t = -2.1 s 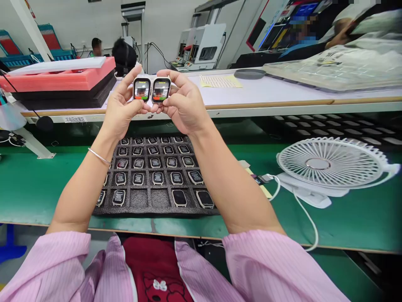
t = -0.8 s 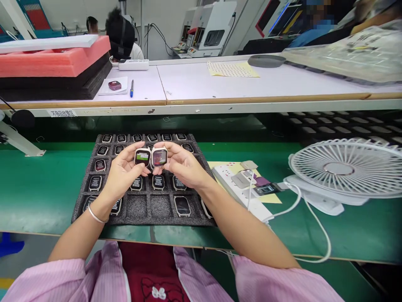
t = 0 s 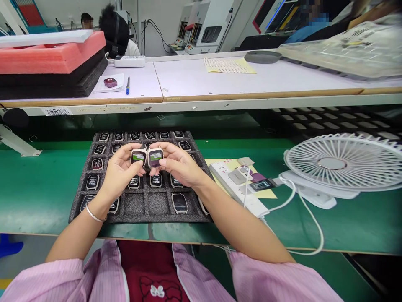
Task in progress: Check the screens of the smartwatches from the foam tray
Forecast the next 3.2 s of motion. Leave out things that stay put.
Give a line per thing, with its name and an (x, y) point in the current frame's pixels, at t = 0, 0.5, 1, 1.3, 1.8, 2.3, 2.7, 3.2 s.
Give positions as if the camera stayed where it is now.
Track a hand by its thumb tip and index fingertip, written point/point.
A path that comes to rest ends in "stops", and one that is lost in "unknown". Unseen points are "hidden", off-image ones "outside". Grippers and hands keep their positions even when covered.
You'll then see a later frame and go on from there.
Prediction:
silver smartwatch: (138, 157) (139, 158) (139, 157) (139, 157) (136, 156) (131, 158) (136, 167) (138, 171)
silver smartwatch: (155, 157) (156, 158) (155, 158) (155, 159) (153, 159) (153, 173) (155, 167) (156, 165)
left hand: (146, 161)/(140, 147) (144, 162)/(140, 148) (142, 161)/(139, 147) (142, 162)/(139, 147) (139, 161)/(138, 145) (132, 160)/(133, 143) (134, 163)/(138, 156) (137, 168)/(139, 162)
right hand: (157, 162)/(150, 149) (156, 162)/(152, 151) (155, 166)/(151, 150) (153, 161)/(151, 150) (155, 165)/(151, 149) (161, 155)/(150, 153) (156, 158)/(151, 156) (156, 165)/(152, 161)

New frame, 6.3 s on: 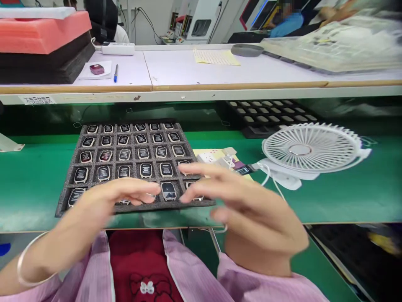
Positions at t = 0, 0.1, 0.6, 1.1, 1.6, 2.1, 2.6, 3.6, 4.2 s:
silver smartwatch: (169, 191) (169, 191) (173, 193) (129, 147) (105, 140) (111, 152) stops
silver smartwatch: (194, 190) (194, 190) (195, 191) (182, 168) (125, 140) (127, 150) stops
left hand: (133, 217)/(146, 206) (154, 204)/(159, 197) (176, 197)/(170, 187) (137, 148)/(131, 142) (112, 142)/(109, 131) (120, 154)/(116, 141) stops
right hand: (206, 203)/(180, 193) (198, 185)/(187, 181) (190, 190)/(193, 188) (180, 164)/(178, 161) (126, 142)/(122, 130) (131, 149)/(124, 141) stops

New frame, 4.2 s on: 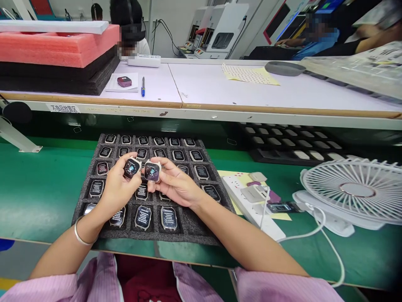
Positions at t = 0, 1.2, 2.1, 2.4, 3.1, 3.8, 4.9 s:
silver smartwatch: (131, 168) (132, 167) (139, 169) (140, 171) stops
left hand: (139, 173)/(137, 155) (141, 173)/(137, 154) (142, 172)/(139, 158) (144, 174)/(140, 161) (147, 174)/(141, 163) stops
right hand: (159, 174)/(152, 162) (158, 175)/(150, 163) (155, 177)/(151, 163) (156, 177)/(152, 162) (155, 178)/(151, 163) (160, 165)/(154, 163) (157, 174)/(153, 164)

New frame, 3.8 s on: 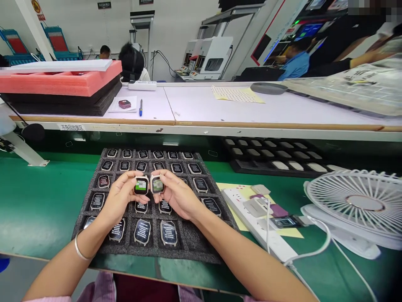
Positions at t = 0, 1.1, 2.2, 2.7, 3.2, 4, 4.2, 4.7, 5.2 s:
silver smartwatch: (141, 185) (141, 185) hidden (136, 179) (140, 183) (145, 185) stops
silver smartwatch: (157, 185) (156, 184) (167, 216) (185, 202) (161, 182) (162, 185) stops
left hand: (139, 179)/(141, 176) (142, 186)/(141, 177) unknown
right hand: (157, 178)/(152, 176) (154, 186)/(151, 176) (171, 241)/(159, 200) (194, 226)/(175, 185) (164, 182)/(158, 173) (165, 196)/(159, 176) stops

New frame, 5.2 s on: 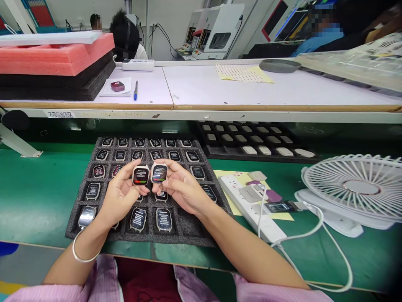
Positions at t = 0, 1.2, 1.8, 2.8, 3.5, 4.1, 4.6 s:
silver smartwatch: (141, 175) (139, 176) (141, 177) (143, 179) (142, 177) (169, 242) (135, 165)
left hand: (144, 187)/(141, 161) (145, 185)/(140, 164) (144, 184)/(142, 165) (143, 185)/(144, 167) (147, 187)/(145, 163) (180, 268)/(178, 205) (141, 175)/(134, 149)
right hand: (161, 184)/(155, 163) (158, 184)/(154, 164) (160, 186)/(155, 164) (159, 185)/(156, 166) (168, 164)/(158, 161) (164, 179)/(156, 161) (166, 162)/(155, 155)

